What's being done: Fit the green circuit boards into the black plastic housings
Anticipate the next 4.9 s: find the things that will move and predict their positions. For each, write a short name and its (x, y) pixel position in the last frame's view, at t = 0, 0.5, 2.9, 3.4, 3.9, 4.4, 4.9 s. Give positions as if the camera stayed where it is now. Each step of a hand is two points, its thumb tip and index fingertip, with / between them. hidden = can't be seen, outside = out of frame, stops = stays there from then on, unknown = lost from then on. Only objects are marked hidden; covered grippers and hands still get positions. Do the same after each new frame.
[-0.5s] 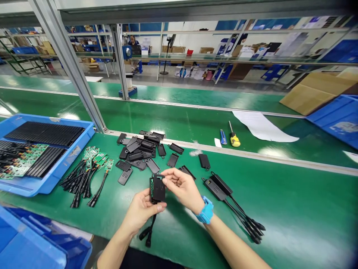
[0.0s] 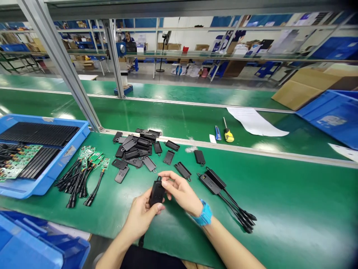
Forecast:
green circuit board with cables in black housing: (156, 194) (170, 188) hidden hidden hidden hidden hidden
black plastic housing cover: (158, 192) (170, 186) hidden hidden hidden hidden hidden
green circuit board with black cables: (105, 164) (105, 164) hidden (158, 181) (154, 183) stops
black plastic housing shell: hidden hidden (150, 164) (156, 179) stops
left hand: (164, 203)/(162, 190) (183, 215)/(172, 186) (150, 170)/(149, 156) (158, 185)/(157, 171) (155, 176)/(154, 173) (155, 175)/(154, 172) (158, 177)/(156, 173)
right hand: (162, 182)/(160, 180) (170, 194)/(171, 170) unknown

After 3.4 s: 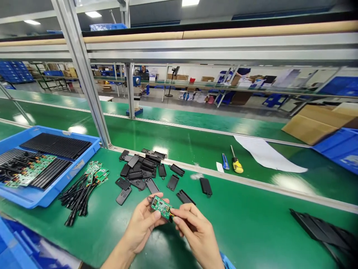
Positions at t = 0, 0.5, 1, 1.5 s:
left hand: (161, 211)/(161, 196) (158, 200)/(158, 197) (159, 200)/(157, 196) (162, 203)/(160, 197)
right hand: (176, 218)/(170, 213) (168, 218)/(167, 216) (165, 216)/(167, 227) (165, 212)/(169, 223)

